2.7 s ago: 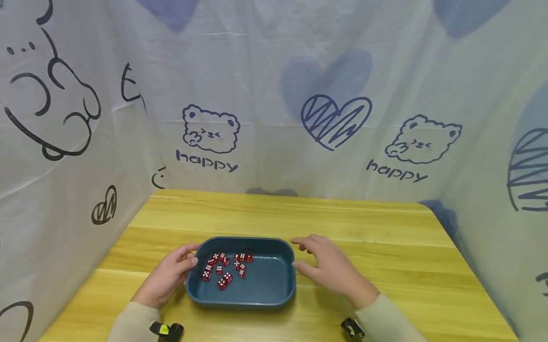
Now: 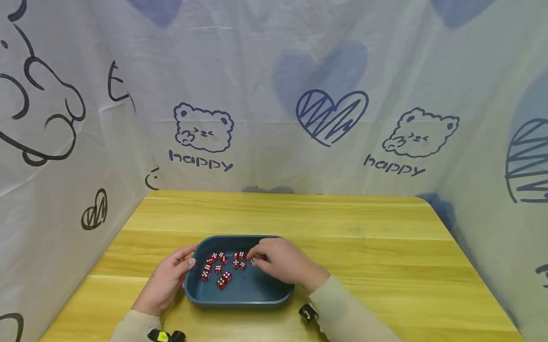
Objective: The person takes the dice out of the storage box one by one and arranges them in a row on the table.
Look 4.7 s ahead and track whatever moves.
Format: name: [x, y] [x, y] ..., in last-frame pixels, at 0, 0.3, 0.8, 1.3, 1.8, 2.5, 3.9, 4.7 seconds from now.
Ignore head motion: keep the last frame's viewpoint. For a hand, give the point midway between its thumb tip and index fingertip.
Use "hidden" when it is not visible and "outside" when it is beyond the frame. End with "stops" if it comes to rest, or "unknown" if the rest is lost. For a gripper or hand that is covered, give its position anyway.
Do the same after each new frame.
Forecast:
small red die: [253, 260] [287, 242] [306, 245] [309, 252] [310, 252] [310, 254] hidden hidden
right hand: [251, 256] [280, 240] [299, 241] [305, 247] [304, 250] [303, 250] [281, 237] [249, 253]

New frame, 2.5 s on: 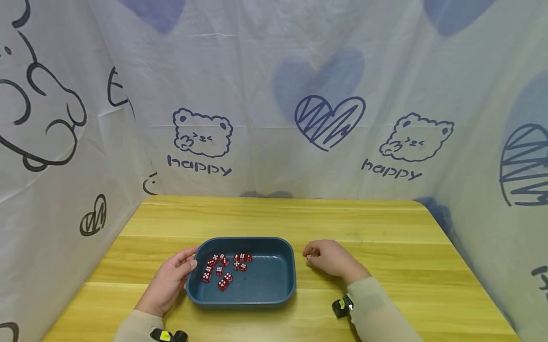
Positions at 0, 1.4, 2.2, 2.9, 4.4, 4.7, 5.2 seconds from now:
red die with white dots: [228, 278] [228, 278] [228, 278] [228, 278] [230, 295] [230, 296] [231, 282]
right hand: [302, 254] [280, 241] [248, 257] [228, 274] [233, 286] [231, 291] [231, 276]

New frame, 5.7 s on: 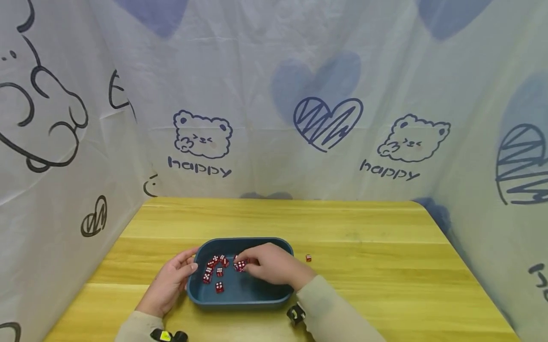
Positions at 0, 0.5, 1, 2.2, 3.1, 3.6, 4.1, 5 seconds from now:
red die with white dots: [241, 266] [261, 249] [289, 244] [314, 255] stops
right hand: [240, 260] [259, 243] [285, 240] [309, 250] [308, 253] [307, 250] [304, 244] [280, 242]

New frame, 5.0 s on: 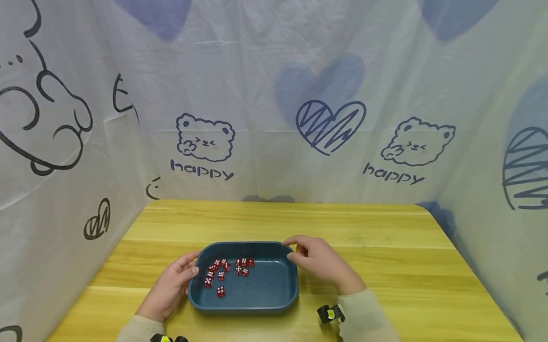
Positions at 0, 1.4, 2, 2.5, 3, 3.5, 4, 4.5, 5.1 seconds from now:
red die with white dots: [245, 272] [245, 272] [245, 272] [249, 276] [244, 272] [242, 261] [250, 250] [272, 245] [309, 246]
right hand: [282, 246] [246, 261] [245, 268] [249, 272] [243, 268] [241, 258] [250, 246] [270, 240] [305, 242]

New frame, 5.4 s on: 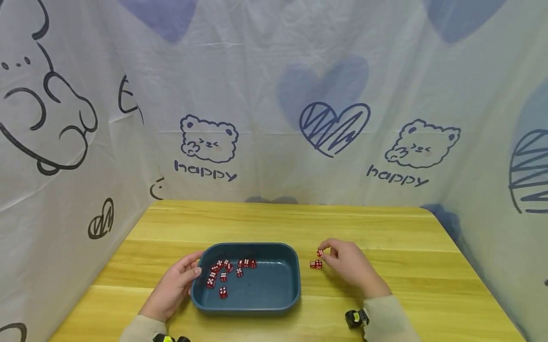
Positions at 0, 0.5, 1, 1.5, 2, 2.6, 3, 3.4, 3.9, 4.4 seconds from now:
red die with white dots: [319, 253] [325, 264] stops
right hand: [316, 249] [321, 259] [320, 261] [319, 261] [316, 258] [307, 252] [298, 254] [283, 255] [260, 253] [252, 256]

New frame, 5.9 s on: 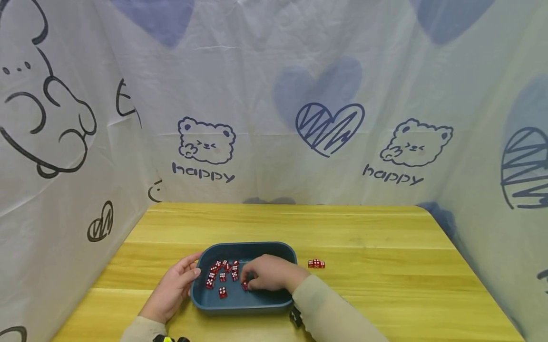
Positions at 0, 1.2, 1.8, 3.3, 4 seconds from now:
red die with white dots: [246, 284] [250, 266] [266, 257] [326, 253] [328, 263]
right hand: [245, 280] [248, 260] [263, 253] [320, 250] [322, 259]

